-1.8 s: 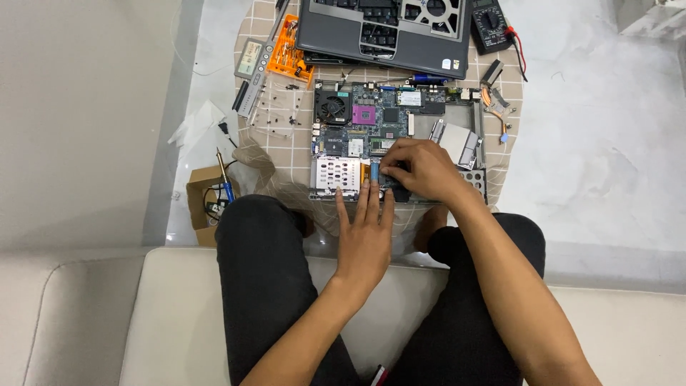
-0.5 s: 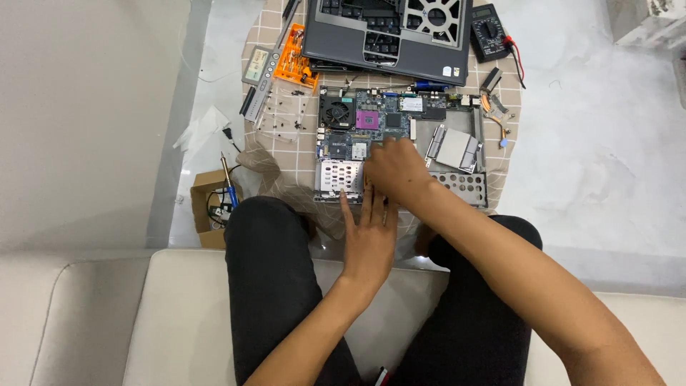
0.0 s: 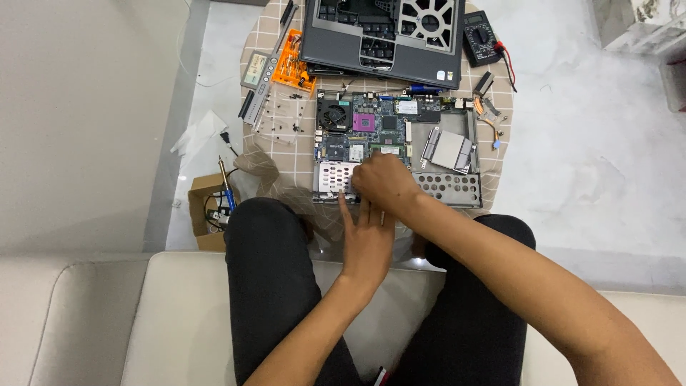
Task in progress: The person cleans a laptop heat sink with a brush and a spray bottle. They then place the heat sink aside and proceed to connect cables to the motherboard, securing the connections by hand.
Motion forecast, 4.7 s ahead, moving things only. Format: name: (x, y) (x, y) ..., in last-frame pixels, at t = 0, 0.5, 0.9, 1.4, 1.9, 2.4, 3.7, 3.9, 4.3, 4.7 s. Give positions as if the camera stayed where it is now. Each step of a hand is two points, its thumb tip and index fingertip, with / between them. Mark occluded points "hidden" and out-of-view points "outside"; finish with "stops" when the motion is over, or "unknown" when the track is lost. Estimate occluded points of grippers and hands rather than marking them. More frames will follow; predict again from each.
left hand: (384, 227)/(392, 201) (383, 227)/(390, 196) (382, 228)/(390, 196) (383, 229)/(390, 196) (383, 229)/(390, 197) (376, 177)/(377, 172) (368, 178)/(372, 177) (367, 179)/(369, 172) (374, 172)/(372, 166) (373, 171)/(373, 164)
right hand: (375, 179)/(375, 181) (386, 172)/(382, 173) (384, 177)/(384, 174) (380, 176)/(381, 172) (385, 177)/(384, 174) (390, 182)/(385, 178) (399, 183)/(390, 178) stops

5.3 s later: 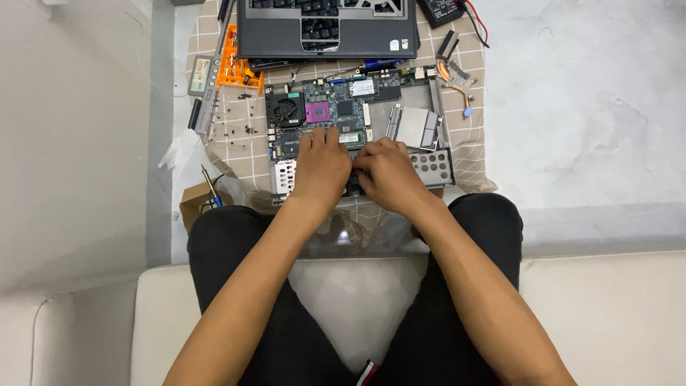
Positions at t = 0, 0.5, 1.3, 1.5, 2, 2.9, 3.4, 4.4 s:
left hand: (331, 165)/(334, 156) (331, 158)/(336, 158) (329, 171)/(331, 171) (335, 181)/(331, 177) (335, 182)/(331, 180) (328, 175)/(327, 177) stops
right hand: (362, 177)/(355, 174) (359, 176)/(354, 173) (343, 173)/(341, 168) (341, 172)/(340, 167) (340, 167)/(340, 166) (346, 169)/(346, 166) (346, 169)/(345, 166) (361, 172)/(349, 171)

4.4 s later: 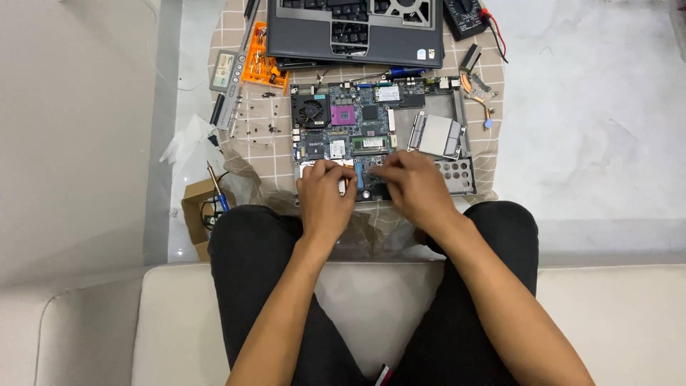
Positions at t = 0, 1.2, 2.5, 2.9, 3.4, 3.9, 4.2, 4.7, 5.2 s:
left hand: (353, 182)/(353, 179) (353, 183)/(353, 180) (353, 181)/(354, 179) (352, 183)/(350, 174) (341, 167)/(342, 159) (311, 180)/(298, 201) (306, 118)/(304, 125) (291, 63)/(294, 47) (289, 84)/(290, 71)
right hand: (387, 176)/(375, 174) (382, 178)/(369, 180) (412, 131)/(393, 118) (419, 137)/(398, 130) (476, 105)/(464, 94) (481, 106)/(470, 95) (480, 105)/(470, 95) (449, 87)/(449, 77) (414, 66)/(404, 60)

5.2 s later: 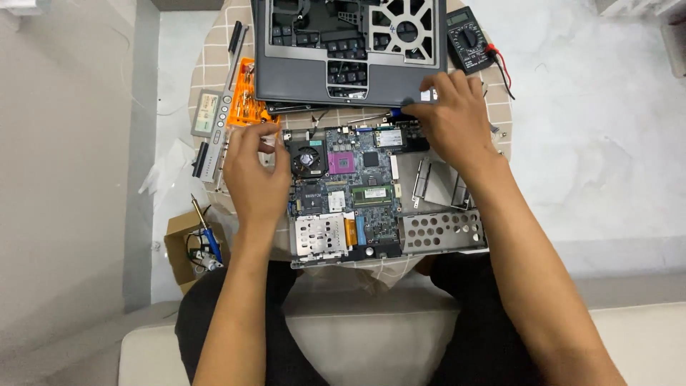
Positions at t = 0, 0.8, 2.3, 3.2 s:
left hand: (278, 143)/(279, 129) (275, 143)/(275, 132) (357, 193)/(361, 187) (364, 203)/(369, 190)
right hand: (414, 112)/(403, 106) (393, 119)/(402, 121) (389, 196)/(383, 186) (393, 185)/(386, 175)

